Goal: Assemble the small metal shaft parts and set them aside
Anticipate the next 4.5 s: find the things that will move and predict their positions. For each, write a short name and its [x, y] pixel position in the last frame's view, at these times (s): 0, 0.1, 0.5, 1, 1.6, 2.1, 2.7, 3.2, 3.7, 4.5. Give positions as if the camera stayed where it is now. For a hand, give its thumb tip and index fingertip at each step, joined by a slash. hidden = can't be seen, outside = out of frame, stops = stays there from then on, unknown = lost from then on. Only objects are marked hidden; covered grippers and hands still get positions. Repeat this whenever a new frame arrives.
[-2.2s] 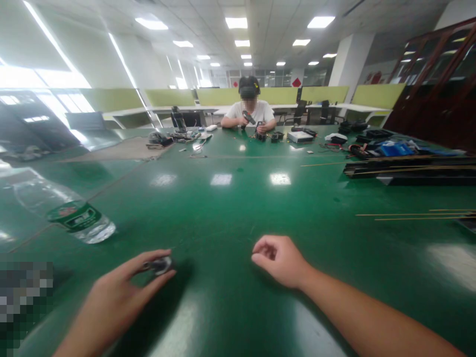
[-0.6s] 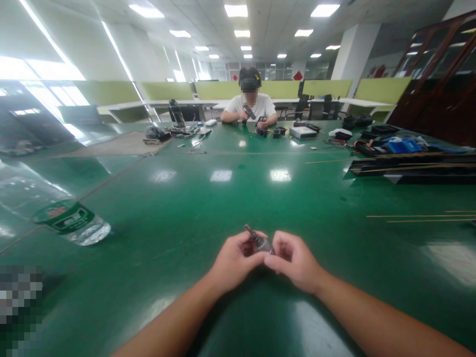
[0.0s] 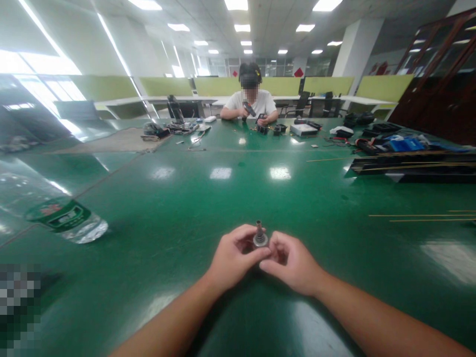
left hand: [271, 252]/[267, 235] [270, 250]/[265, 232] [269, 250]/[260, 237] [264, 245]/[258, 232] [260, 244]/[260, 233] [261, 247]/[263, 240] [262, 249]/[267, 240] [262, 248]/[266, 238] [261, 247]/[264, 237] [258, 244]/[259, 234]
right hand: [262, 266]/[273, 260] [262, 268]/[270, 261] [265, 268]/[266, 263] [269, 255]/[269, 251] [273, 250]/[270, 232] [269, 251]/[265, 240] [269, 250]/[266, 245] [269, 248]/[269, 246] [268, 247]/[268, 245] [271, 244]/[273, 244]

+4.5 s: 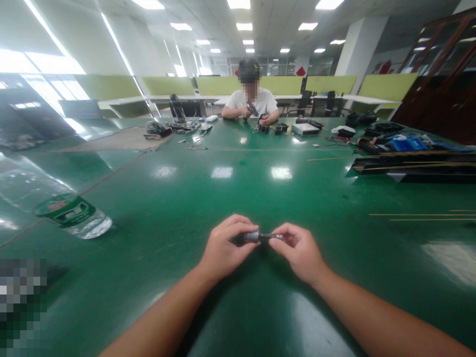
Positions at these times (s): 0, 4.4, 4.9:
right hand: [271, 241]/[273, 241] [262, 259]/[263, 260] [261, 256]/[261, 255]

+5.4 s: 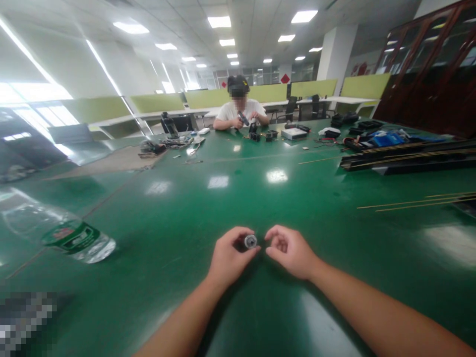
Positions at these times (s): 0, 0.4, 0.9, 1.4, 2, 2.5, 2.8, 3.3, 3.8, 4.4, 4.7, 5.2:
small metal shaft with cylindrical collar: [250, 241] [255, 242] [260, 249] [259, 253] [259, 248] [261, 251] [262, 251] [264, 252] [264, 252] [263, 251] stops
left hand: [257, 249]/[254, 238] [262, 251]/[261, 240] [264, 257]/[267, 242] [257, 254]/[259, 247] [267, 258]/[263, 245] [262, 255]/[267, 246] [263, 256]/[267, 243] [265, 258]/[267, 246] [266, 258]/[267, 246] [266, 258]/[267, 245] [265, 257]/[265, 245] [264, 256]/[263, 242]
right hand: [268, 252]/[266, 243] [265, 257]/[263, 245] [270, 260]/[266, 241] [271, 261]/[267, 244] [268, 264]/[264, 248] [270, 263]/[267, 247] [271, 259]/[267, 250] [272, 258]/[268, 254] [272, 258]/[270, 255] [273, 254]/[272, 254] [273, 254]/[273, 254] [275, 251]/[276, 252]

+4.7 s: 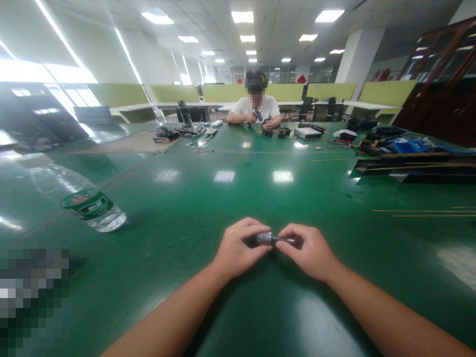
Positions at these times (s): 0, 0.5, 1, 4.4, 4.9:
small metal shaft with cylindrical collar: [269, 238] [267, 236] [265, 234] [35, 346] [111, 286]

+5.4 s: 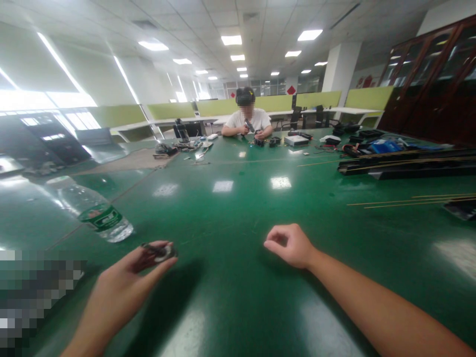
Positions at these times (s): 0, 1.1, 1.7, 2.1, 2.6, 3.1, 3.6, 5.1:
small metal shaft with cylindrical collar: [161, 252] [262, 237] [266, 238] [266, 240] [267, 239] [255, 232] [251, 233] [257, 240]
left hand: [176, 257]/[169, 247] [274, 247]/[271, 233] [270, 247]/[268, 229] [269, 247]/[270, 231] [267, 246]/[270, 231] [259, 236]/[260, 223] [249, 237]/[250, 228] [258, 247]/[259, 237]
right hand: [265, 244]/[268, 247] [268, 249]/[285, 257] [266, 251]/[283, 255] [265, 251]/[283, 256] [265, 251]/[283, 255] [261, 246]/[275, 249] [261, 246]/[259, 230] [264, 243]/[262, 244]

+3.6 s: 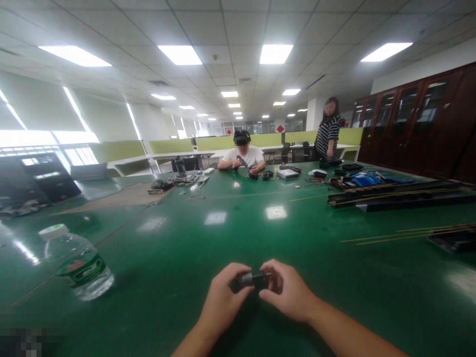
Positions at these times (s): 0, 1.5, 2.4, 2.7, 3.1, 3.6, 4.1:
small metal shaft with cylindrical collar: [251, 280] [258, 289] [257, 287] [256, 285] [253, 282] [252, 280] [250, 276]
left hand: [250, 286]/[251, 274] [260, 298]/[261, 285] [259, 295]/[259, 282] [257, 292]/[257, 278] [255, 289]/[254, 275] [253, 287]/[253, 273] [251, 283]/[249, 270]
right hand: [263, 296]/[261, 275] [266, 292]/[264, 294] [267, 290]/[268, 292] [270, 286]/[271, 288] [270, 285]/[272, 287] [271, 284]/[273, 284] [275, 275]/[279, 279]

